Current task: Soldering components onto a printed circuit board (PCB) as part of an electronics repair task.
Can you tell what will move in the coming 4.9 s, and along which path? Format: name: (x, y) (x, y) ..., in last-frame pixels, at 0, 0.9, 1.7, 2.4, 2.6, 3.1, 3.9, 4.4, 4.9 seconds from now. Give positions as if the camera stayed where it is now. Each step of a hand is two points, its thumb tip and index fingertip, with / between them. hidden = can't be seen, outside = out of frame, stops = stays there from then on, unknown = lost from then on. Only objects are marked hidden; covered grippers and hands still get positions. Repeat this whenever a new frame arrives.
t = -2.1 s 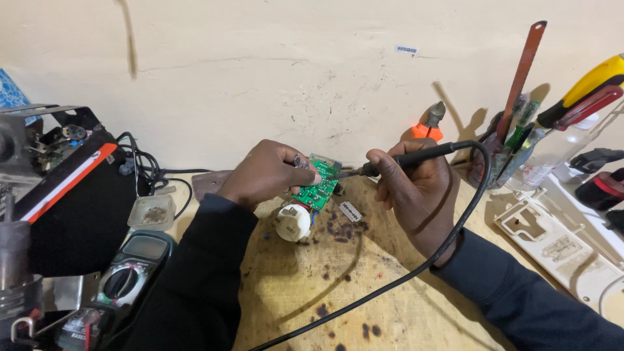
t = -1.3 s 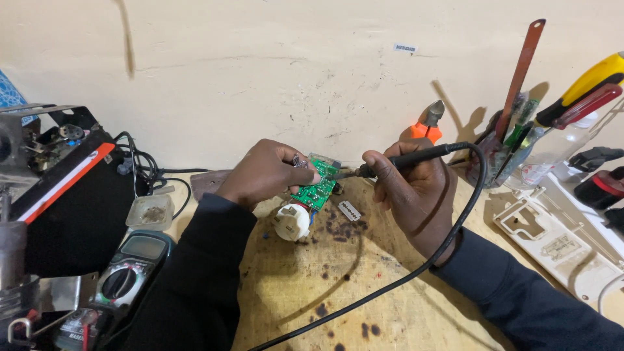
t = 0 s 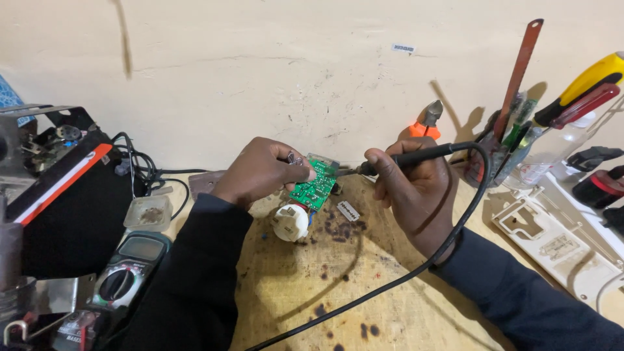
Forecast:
black soldering iron: (404, 160) (398, 190) (403, 188) (411, 156) (408, 157) (406, 159) (409, 158) (398, 165) (398, 165)
green circuit board with attached white plug: (314, 184) (314, 184) (314, 184) (314, 184) (314, 184) (314, 184) (320, 181) (334, 167) (336, 170)
small coil of solder wire: (294, 159) (293, 160) (289, 159) (283, 154) (278, 152) (264, 196) hidden hidden hidden
left hand: (309, 175)/(309, 174) (308, 174)/(308, 171) (305, 175)/(304, 174) (298, 170)/(299, 170) (296, 165)/(297, 165) (263, 187)/(260, 193) (315, 188)/(312, 179) (334, 183)/(332, 165) (331, 189)/(329, 171)
right hand: (371, 154)/(384, 163) (362, 180)/(371, 176) (364, 175)/(374, 175) (393, 141)/(397, 144) (391, 145)/(395, 144) (388, 152)/(391, 152) (393, 149)/(397, 147) (378, 155)/(376, 152) (378, 156)/(375, 154)

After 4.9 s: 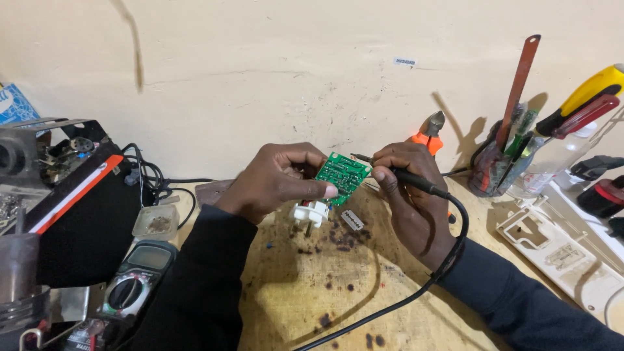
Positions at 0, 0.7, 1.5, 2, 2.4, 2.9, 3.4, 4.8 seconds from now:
black soldering iron: (402, 175) (399, 190) stops
left hand: (336, 198)/(334, 181) (334, 168)/(342, 167) (334, 158)/(337, 170) (336, 159)/(335, 171) (335, 157)/(335, 172) (329, 157)/(342, 172) (321, 157)/(347, 166) (341, 163)/(343, 169)
right hand: (381, 166)/(379, 164) (368, 174)/(369, 171) (369, 179)/(370, 172) stops

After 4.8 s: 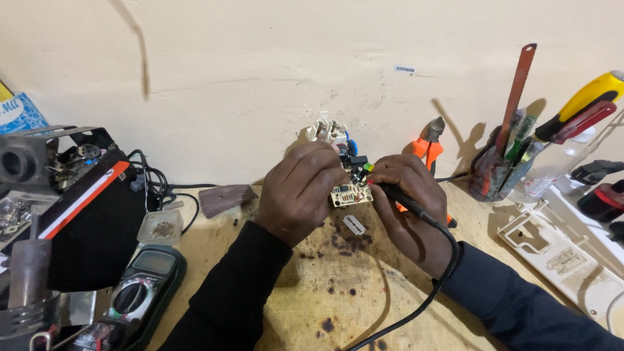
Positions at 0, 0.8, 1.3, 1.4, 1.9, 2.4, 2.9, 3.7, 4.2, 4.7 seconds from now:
black soldering iron: (400, 197) (443, 142) (379, 20) (305, 48) outside outside outside (5, 190) stops
green circuit board with attached white plug: (351, 181) (310, 132) (378, 180) (377, 183) (369, 196) (373, 197) (372, 196) (365, 183) (372, 180) (374, 186)
left hand: (343, 167)/(345, 174) (325, 149)/(305, 138) (389, 199)/(359, 199) (372, 203)/(367, 196) (376, 212)/(361, 206) (366, 227)/(358, 216) (372, 218)/(362, 206) (370, 202)/(362, 178) (381, 183)/(371, 171) (368, 182)/(373, 175)
right hand: (372, 183)/(371, 178) (412, 130)/(418, 133) (317, 5)/(345, 7) (234, 48)/(262, 47) outside outside outside (349, 133)/(341, 120) (397, 160)/(383, 154) (403, 168)/(388, 158)

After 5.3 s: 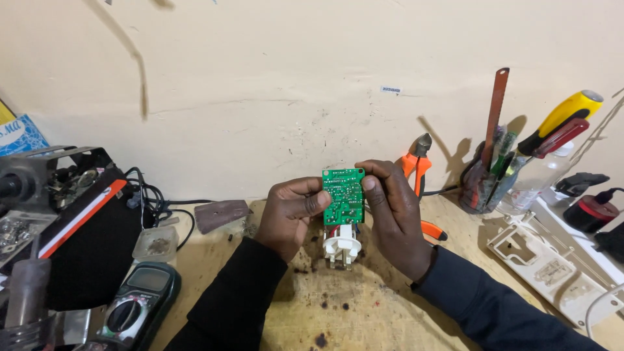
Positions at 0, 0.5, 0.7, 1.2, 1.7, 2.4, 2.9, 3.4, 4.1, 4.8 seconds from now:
left hand: (336, 193)/(344, 185) (335, 197)/(339, 188) (336, 193)/(342, 184) (335, 194)/(342, 188) (329, 191)/(335, 191) (341, 199)/(343, 195) (334, 203)/(344, 186) (340, 193)/(345, 192) (330, 186)/(337, 202) (323, 182)/(331, 188)
right hand: (375, 180)/(356, 165) (347, 197)/(353, 164) (347, 196)/(351, 163) (351, 201)/(347, 159) (351, 203)/(351, 153) (349, 203)/(353, 154) (350, 205)/(353, 156) (350, 201)/(353, 153) (354, 185)/(345, 160) (345, 208)/(342, 155)

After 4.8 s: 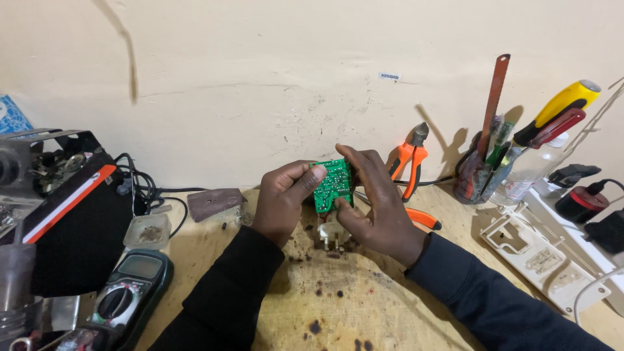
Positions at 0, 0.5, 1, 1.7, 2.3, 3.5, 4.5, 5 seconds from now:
green circuit board with attached white plug: (332, 185) (333, 185) (332, 186) (332, 188) (350, 175) (352, 175) (299, 133) (375, 157)
left hand: (319, 171)/(327, 178) (320, 174)/(327, 179) (320, 174)/(327, 177) (328, 173)/(334, 174) (339, 175)/(333, 160) (335, 181)/(324, 162) (275, 141)/(277, 137) (354, 152)/(364, 158)
right hand: (342, 197)/(339, 143) (339, 200)/(338, 147) (342, 197)/(337, 146) (353, 175)/(339, 145) (337, 204)/(349, 146) (332, 201)/(357, 153) (368, 157)/(376, 125) (323, 169)/(321, 162)

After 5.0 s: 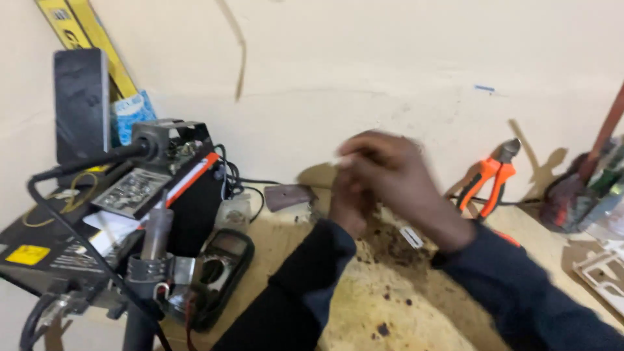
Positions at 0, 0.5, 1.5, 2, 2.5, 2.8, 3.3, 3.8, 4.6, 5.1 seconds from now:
green circuit board with attached white plug: (388, 153) (453, 177) (356, 165) (347, 165) (343, 166) (341, 165) (348, 157) (351, 163) (349, 170) (348, 162)
thin metal pin: hidden hidden (405, 119) (364, 156) (357, 158) (351, 162) (362, 155) hidden hidden hidden
left hand: (367, 148)/(375, 155) (453, 190)/(428, 180) (354, 177)/(346, 160) (348, 175)/(340, 156) (342, 177)/(337, 158) (341, 176)/(333, 157) (351, 181)/(332, 147) (371, 189)/(339, 139) (373, 197)/(340, 139) (364, 188)/(341, 152)
right hand: (339, 162)/(338, 155) (269, 174)/(269, 181) (391, 136)/(407, 107) (371, 156)/(377, 150) (363, 160)/(366, 156) (366, 162)/(359, 159) (372, 155)/(374, 155) (365, 163)/(370, 151) (360, 168)/(356, 160) (377, 155)/(381, 148)

